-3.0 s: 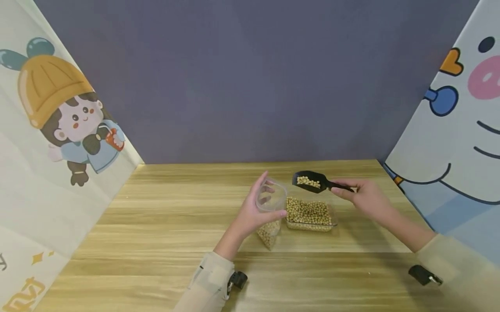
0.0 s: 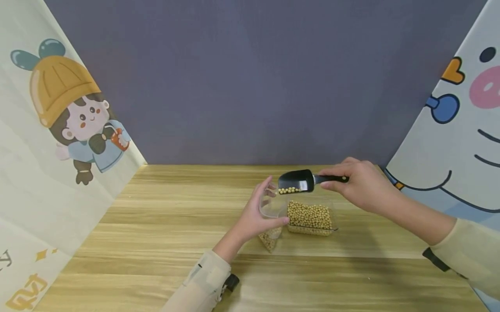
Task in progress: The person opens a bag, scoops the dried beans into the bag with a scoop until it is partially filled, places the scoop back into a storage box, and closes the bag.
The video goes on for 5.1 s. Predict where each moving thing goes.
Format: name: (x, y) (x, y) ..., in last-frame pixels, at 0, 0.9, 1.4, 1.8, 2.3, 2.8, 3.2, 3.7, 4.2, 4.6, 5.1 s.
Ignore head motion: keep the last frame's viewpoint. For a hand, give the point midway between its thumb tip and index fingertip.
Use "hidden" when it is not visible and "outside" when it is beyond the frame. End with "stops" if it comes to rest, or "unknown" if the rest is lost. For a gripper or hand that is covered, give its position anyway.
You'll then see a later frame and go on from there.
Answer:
black plastic scoop: (305, 180) (304, 178) (303, 192) (327, 203) (336, 226) (326, 232) (320, 236) (311, 237) (307, 236) (315, 230) (314, 221)
clear plastic bag of beans: (271, 218) (271, 216) (260, 233) stops
left hand: (283, 197) (280, 192) (272, 208) (269, 205) stops
right hand: (323, 181) (322, 178) (322, 194) (346, 207) (351, 227) (341, 234) (335, 240) (319, 243) (315, 240) (328, 236) (331, 227)

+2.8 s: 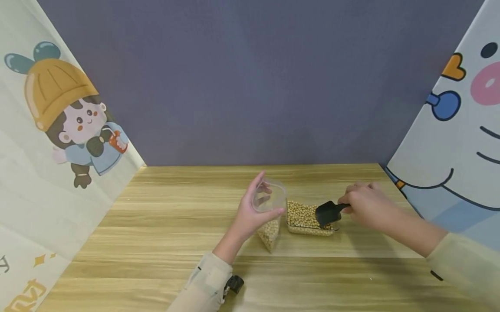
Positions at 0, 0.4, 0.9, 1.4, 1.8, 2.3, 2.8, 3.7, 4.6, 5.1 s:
black plastic scoop: (331, 212) (325, 216) (317, 219) (313, 218) (320, 212) (319, 204) (316, 178) (308, 179) stops
right hand: (345, 212) (339, 219) (325, 223) (321, 221) (332, 216) (335, 207) (335, 180) (327, 179) stops

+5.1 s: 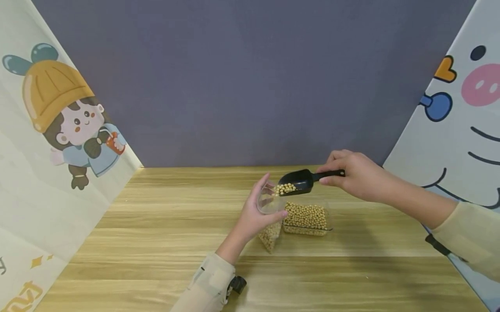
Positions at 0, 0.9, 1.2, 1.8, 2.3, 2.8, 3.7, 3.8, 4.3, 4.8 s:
black plastic scoop: (303, 181) (303, 178) (316, 166) (320, 206) (315, 208) (308, 211) (308, 211) (309, 209) (316, 197) (314, 184)
right hand: (321, 180) (321, 177) (333, 168) (333, 206) (328, 208) (319, 212) (323, 212) (323, 212) (333, 200) (333, 186)

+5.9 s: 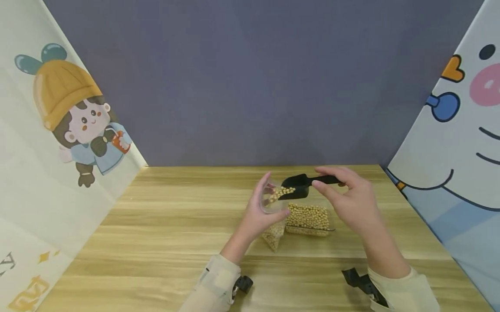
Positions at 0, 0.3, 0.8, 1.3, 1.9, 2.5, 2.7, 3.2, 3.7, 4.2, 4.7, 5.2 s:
black plastic scoop: (302, 185) (302, 183) (333, 186) (332, 198) (327, 204) (321, 207) (315, 211) (313, 211) (316, 209) (322, 192) (324, 171) (307, 171)
right hand: (317, 176) (320, 173) (348, 175) (336, 190) (334, 198) (333, 205) (327, 209) (323, 211) (327, 208) (335, 192) (338, 170) (321, 167)

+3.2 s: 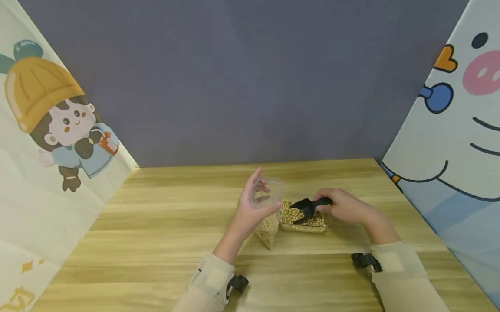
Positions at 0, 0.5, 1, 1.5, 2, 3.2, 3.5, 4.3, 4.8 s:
black plastic scoop: (308, 208) (311, 206) (316, 189) (318, 167) (301, 168) (304, 171) (319, 181) (320, 201) (310, 203)
right hand: (318, 208) (322, 205) (330, 188) (332, 166) (315, 164) (319, 167) (334, 179) (332, 200) (320, 202)

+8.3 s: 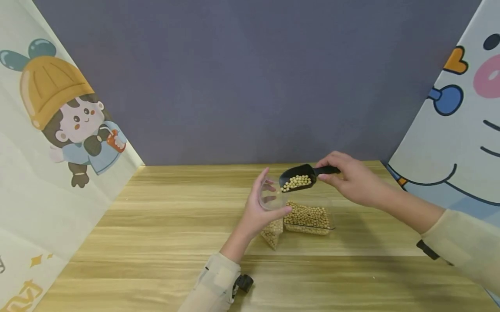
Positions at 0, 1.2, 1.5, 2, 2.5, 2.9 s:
black plastic scoop: (305, 176) (323, 167) (335, 195) (327, 210) (318, 213) (310, 214)
right hand: (319, 174) (340, 168) (349, 193) (338, 206) (329, 213) (320, 215)

